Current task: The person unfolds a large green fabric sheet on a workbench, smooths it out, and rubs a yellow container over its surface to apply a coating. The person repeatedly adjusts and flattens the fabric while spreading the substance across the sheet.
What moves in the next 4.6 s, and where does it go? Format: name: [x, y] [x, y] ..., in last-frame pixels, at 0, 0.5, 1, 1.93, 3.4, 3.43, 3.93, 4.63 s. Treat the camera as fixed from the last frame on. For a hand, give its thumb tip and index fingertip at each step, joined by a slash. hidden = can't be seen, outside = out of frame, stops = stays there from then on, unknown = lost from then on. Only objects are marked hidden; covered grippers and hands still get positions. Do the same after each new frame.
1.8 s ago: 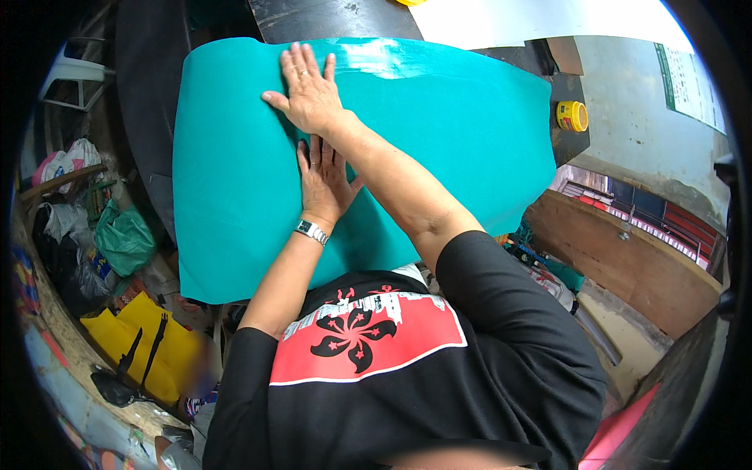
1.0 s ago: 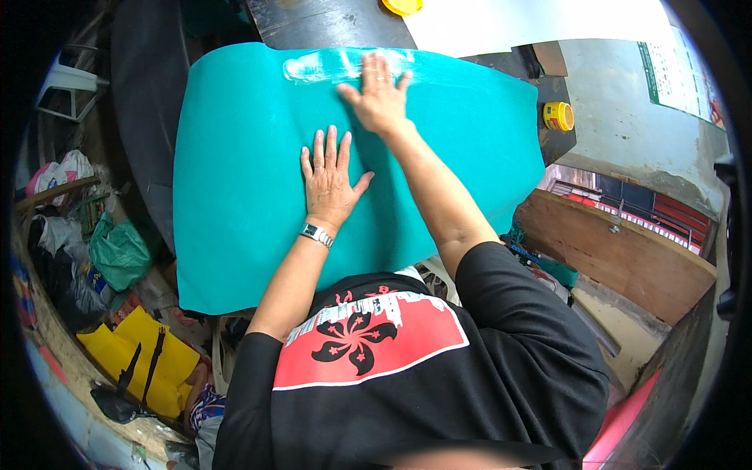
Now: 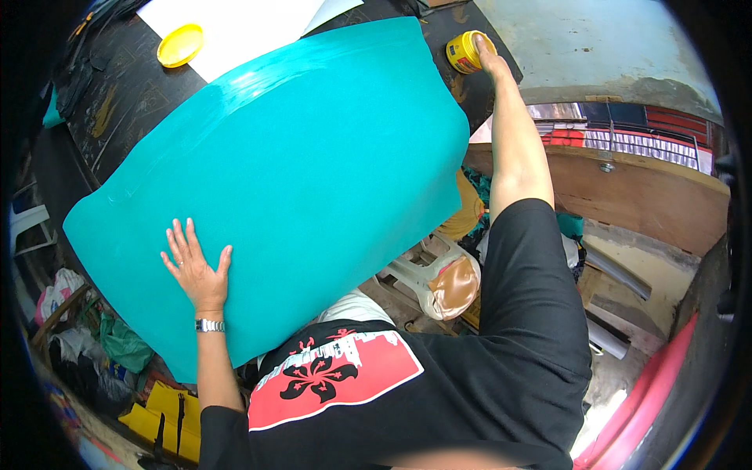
large green fabric sheet: [276, 188] [285, 180] [282, 181] [236, 225] hidden hidden [292, 177] [275, 187]
left hand: [230, 245]/[188, 218] [226, 247]/[185, 221] [229, 247]/[186, 221] [277, 291]/[244, 249] unknown
right hand: [474, 37]/[488, 52] [445, 50]/[439, 77] [361, 71]/[385, 38] [191, 177]/[193, 132] [454, 35]/[451, 34] [466, 33]/[468, 35] [462, 32]/[469, 62] [380, 92]/[405, 57]

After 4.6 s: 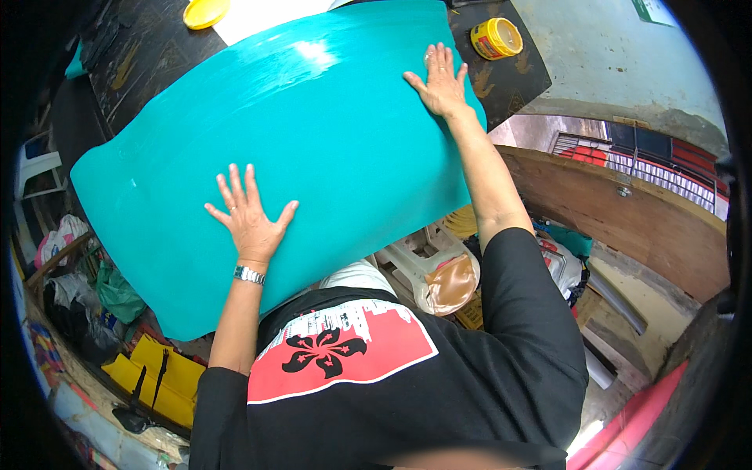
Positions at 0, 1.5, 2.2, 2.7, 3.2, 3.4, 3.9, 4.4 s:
large green fabric sheet: [282, 155] [292, 156] [298, 149] [299, 144] [277, 161] [261, 181] [243, 193] [282, 165]
left hand: [293, 203]/[250, 166] [284, 272]/[259, 226] [286, 268]/[257, 223] unknown

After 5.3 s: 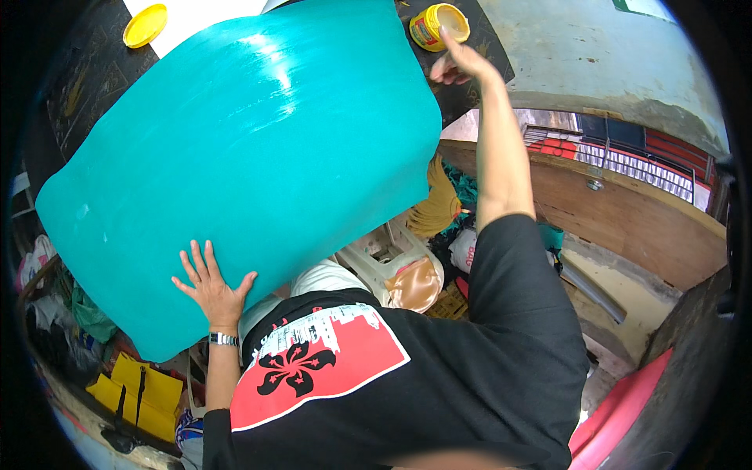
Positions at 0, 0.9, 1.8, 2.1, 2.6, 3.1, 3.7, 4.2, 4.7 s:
large green fabric sheet: [244, 159] [200, 208] [227, 188] [246, 166] [251, 157] [253, 161] [223, 205] [197, 236] [223, 187]
left hand: [256, 272]/[207, 241] [246, 317]/[222, 276] [259, 300]/[224, 263] [277, 276]/[235, 232] [275, 247]/[229, 212] [273, 246]/[228, 211] [246, 288]/[226, 261] [219, 329]/[200, 309] [248, 305]/[214, 264]
right hand: [442, 30]/[434, 68] [190, 226]/[191, 163] [378, 101]/[406, 77] [466, 45]/[469, 39] outside/[466, 21] [414, 113]/[435, 88] [280, 170]/[301, 113] [172, 281]/[158, 231] [384, 120]/[414, 98]

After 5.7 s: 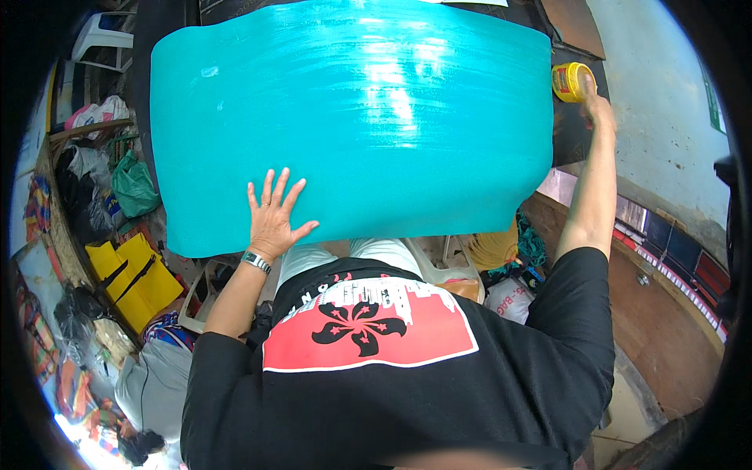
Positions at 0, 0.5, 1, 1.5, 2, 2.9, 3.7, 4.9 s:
large green fabric sheet: [353, 123] [362, 123] [362, 122] [330, 151] [323, 149] [354, 130] [368, 120] [316, 119]
yellow adhesive tub: [572, 82] [572, 82] [572, 82] [572, 82] [572, 82] [572, 82] [574, 83] outside
right hand: [585, 75]/[587, 102] [523, 165]/[525, 154] [505, 160]/[536, 148] [349, 186]/[379, 145] [424, 154]/[467, 133] [450, 156]/[475, 136] [567, 78]/[616, 94] outside

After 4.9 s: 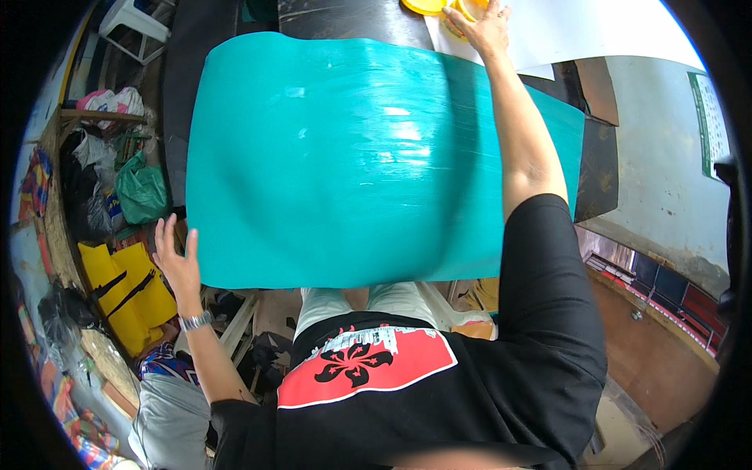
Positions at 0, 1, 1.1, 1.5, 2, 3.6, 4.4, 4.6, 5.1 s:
large green fabric sheet: [376, 162] [414, 173] [418, 177] [470, 194] [501, 191] hidden [471, 174] [461, 175] [458, 166]
left hand: [193, 228]/[175, 214] [226, 191]/[215, 169] [229, 191]/[219, 170] [290, 228]/[270, 181] [421, 256]/[415, 201] unknown
right hand: [447, 12]/outside [561, 236]/[572, 225] [562, 239]/[579, 223] [646, 250]/[664, 240] [685, 224]/[704, 235] outside/[479, 14] [513, 104]/[538, 91] [499, 102]/[522, 81] [466, 96]/[495, 73]

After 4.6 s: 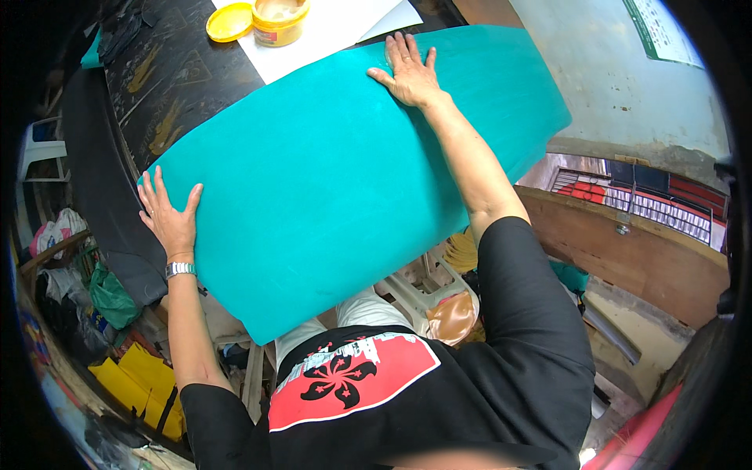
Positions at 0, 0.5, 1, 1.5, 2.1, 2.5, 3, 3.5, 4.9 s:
large green fabric sheet: [358, 167] [341, 166] [334, 170] [324, 181] [316, 178] [314, 181] [337, 168] [342, 170] [304, 189]
right hand: [367, 72]/[388, 36] [324, 87]/[350, 43] unknown

